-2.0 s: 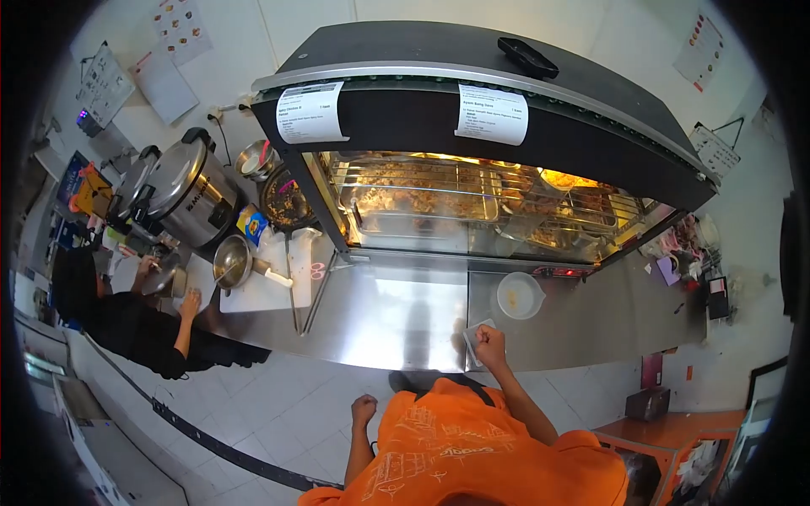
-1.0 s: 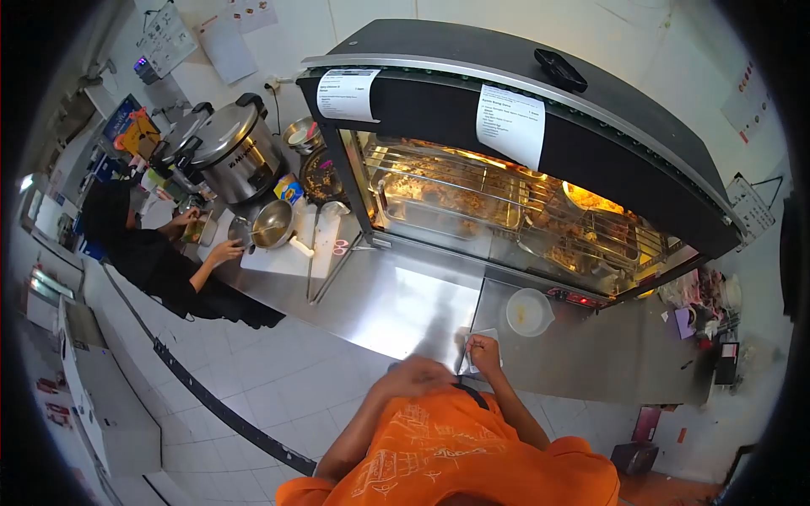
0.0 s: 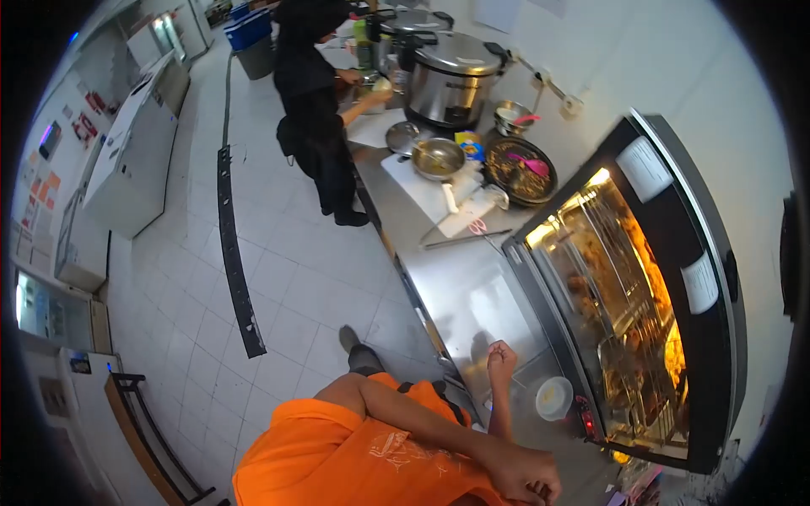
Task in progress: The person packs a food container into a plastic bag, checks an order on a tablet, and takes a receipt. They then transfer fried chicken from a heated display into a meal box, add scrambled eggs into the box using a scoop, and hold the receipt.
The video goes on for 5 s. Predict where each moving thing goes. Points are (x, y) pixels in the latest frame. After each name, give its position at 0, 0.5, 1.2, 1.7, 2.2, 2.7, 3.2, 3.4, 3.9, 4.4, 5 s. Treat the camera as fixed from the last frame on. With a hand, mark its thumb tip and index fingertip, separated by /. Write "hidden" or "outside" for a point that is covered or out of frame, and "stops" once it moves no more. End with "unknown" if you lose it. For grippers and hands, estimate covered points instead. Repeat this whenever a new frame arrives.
paper meal box: hidden hidden (228, 37) (294, 46) (291, 34) (305, 37) (264, 1) (238, 13) (227, 134) (350, 228) (516, 305)
left hand: (549, 494)/(548, 490) (249, 290)/(252, 290) (190, 103)/(193, 104) (231, 95)/(236, 90) (301, 75)/(303, 60) (314, 81)/(316, 65) (317, 75)/(320, 68) (299, 74)/(303, 71) (217, 158)/(242, 131) (313, 222)/(345, 199) (397, 189)/(404, 187)
right hand: (494, 352)/(488, 351) (310, 252)/(304, 255) (229, 143)/(227, 146) (312, 72)/(318, 74) (300, 66)/(301, 68) (306, 64)/(310, 66) (270, 27)/(272, 28) (231, 53)/(232, 57) (233, 148)/(236, 151) (350, 214)/(352, 223) (500, 186)/(513, 186)

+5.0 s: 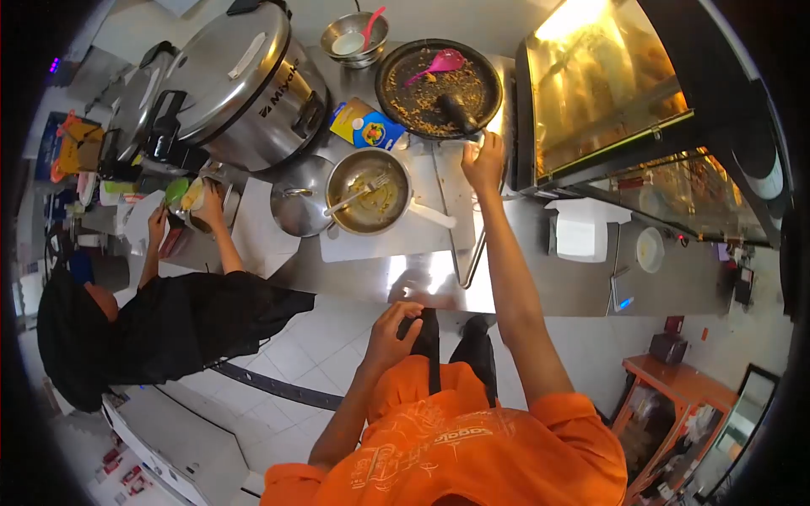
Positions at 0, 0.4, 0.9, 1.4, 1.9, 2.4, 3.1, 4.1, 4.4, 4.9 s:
fried chicken piece: hidden hidden hidden hidden hidden hidden hidden (661, 172) (632, 234) (591, 231)
sliding glass door: hidden hidden (635, 165) (635, 165) (635, 165) (648, 171) (709, 214) stops
left hand: (420, 319)/(420, 306) (453, 266)/(448, 264) (544, 307)/(539, 310) (583, 303)/(580, 302) (599, 285)/(598, 287) (577, 307)/(576, 303) (444, 338)/(441, 329) (469, 370)/(468, 364) (471, 362)/(471, 355) (435, 355)/(433, 349)
right hand: (469, 147)/(482, 133) (460, 207)/(460, 202) (528, 263)/(509, 269) (590, 284)/(580, 251) (606, 229)/(568, 222) (616, 187)/(608, 164) (656, 194)/(673, 189) (663, 172)/(672, 163) (638, 231)/(646, 220) (555, 236)/(552, 232)

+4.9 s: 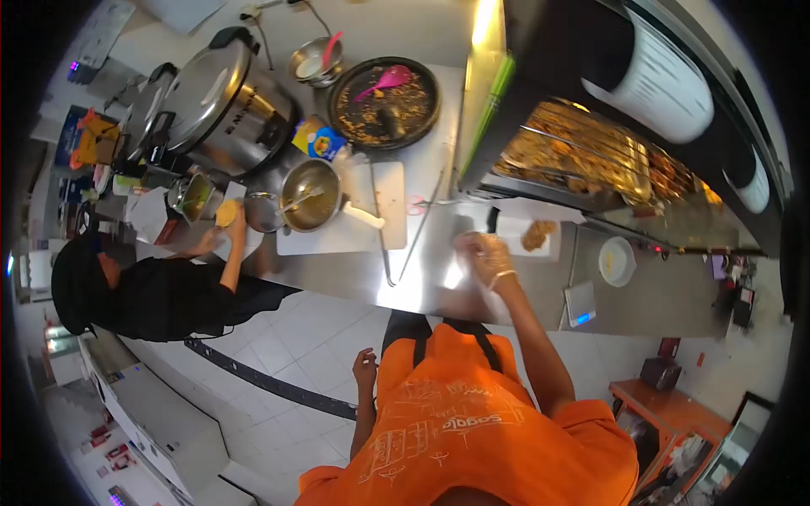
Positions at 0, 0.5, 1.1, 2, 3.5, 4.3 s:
black stone pestle: (391, 123) (379, 115) (553, 304) (549, 232) (365, 122) (399, 129)
left hand: (372, 350)/(371, 344) (331, 344)/(331, 338) (385, 326)/(385, 322) (414, 357)/(414, 353) (338, 319)/(343, 320) (409, 223)/(370, 203)
right hand: (468, 237)/(466, 233) (378, 119)/(398, 102) (571, 301)/(539, 293) (541, 242)/(545, 224) (361, 130)/(378, 113) (397, 234)/(396, 211)

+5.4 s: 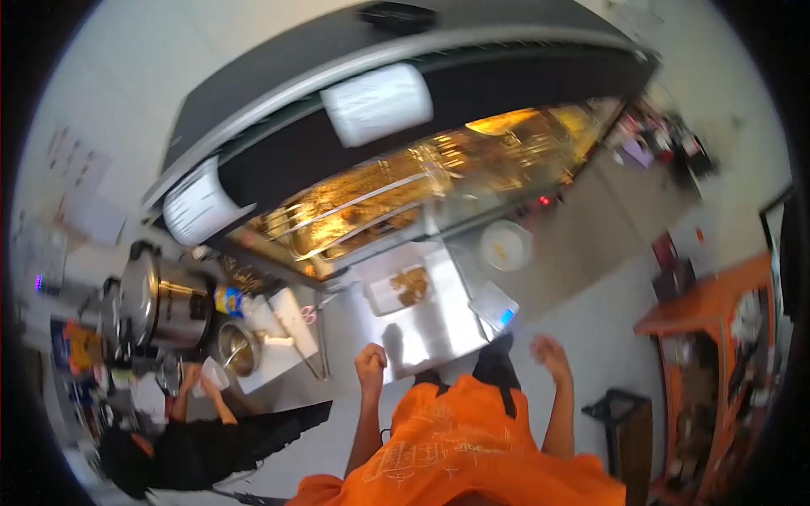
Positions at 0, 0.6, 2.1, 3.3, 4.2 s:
left hand: (375, 354)/(378, 358) (434, 380)/(440, 381) (365, 334)/(349, 344) (371, 388)/(367, 387) (359, 337)/(350, 332)
right hand: (539, 338)/(534, 335) (424, 320)/(417, 320) (362, 322)/(380, 319) (329, 328)/(328, 325) (354, 309)/(356, 312)

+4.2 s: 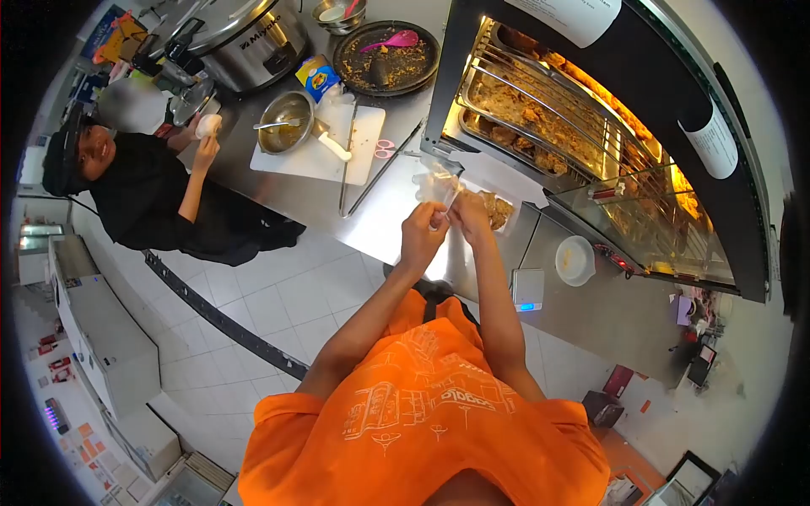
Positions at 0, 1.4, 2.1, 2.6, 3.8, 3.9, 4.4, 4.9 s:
fried chicken piece: (496, 210) (493, 207) (531, 216) (528, 118) (544, 154) (554, 179) (573, 192) (546, 139)
left hand: (445, 214)/(444, 204) (421, 286)/(421, 278) (402, 276)/(406, 272) (411, 269)/(416, 267) (493, 147)/(497, 141) (503, 139)/(507, 133) (507, 94)/(511, 95) (507, 140)/(508, 138)
right hand: (449, 186)/(445, 189) (479, 217)/(481, 193) (537, 200)/(529, 194) (547, 109)/(537, 97) (553, 131)/(544, 134) (568, 151)/(560, 157) (596, 176)/(592, 166) (579, 134)/(577, 127)

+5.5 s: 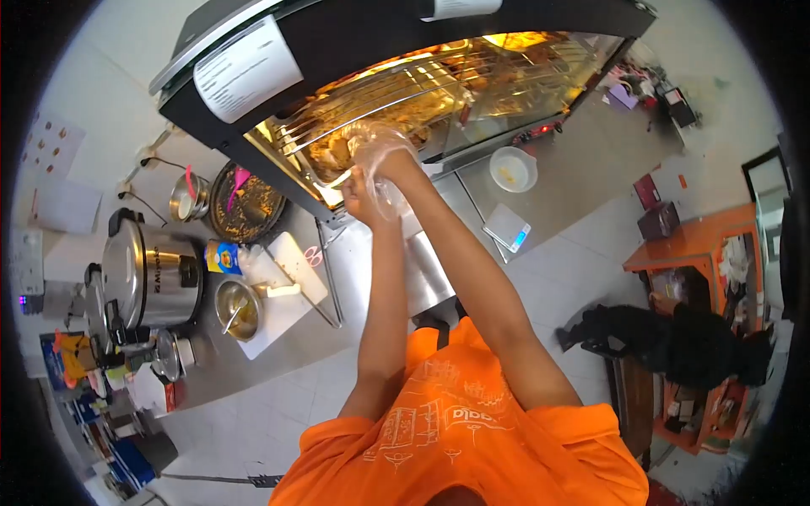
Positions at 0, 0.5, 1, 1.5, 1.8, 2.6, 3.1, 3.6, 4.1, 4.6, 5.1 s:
small digital scale: (508, 228) (508, 228) (508, 228) (508, 228) (508, 228) (508, 228) (508, 228) (508, 228) (508, 228) (505, 225) (510, 212)
translucent plastic bowl: (513, 170) (513, 170) (513, 170) (513, 170) (513, 170) (513, 170) (513, 170) (513, 170) (513, 170) (516, 171) (506, 194)
left hand: (357, 165)/(356, 164) (363, 252)/(366, 246) (434, 312)/(439, 310) (473, 299)/(473, 294) (453, 310)/(437, 300) (468, 339)/(455, 326) (478, 328)/(472, 320) (493, 420)/(489, 417) (482, 348)/(477, 345) (515, 242)/(498, 214) (504, 257)/(489, 239)
right hand: (358, 138)/(358, 128) (566, 121)/(565, 117) (573, 83)/(577, 74) (569, 86)/(580, 74) (565, 90)/(565, 77) (535, 101)/(535, 80) (532, 111)/(529, 89) (565, 71)/(584, 71) (554, 99)/(561, 87) (526, 174)/(529, 175) (525, 196)/(526, 199)

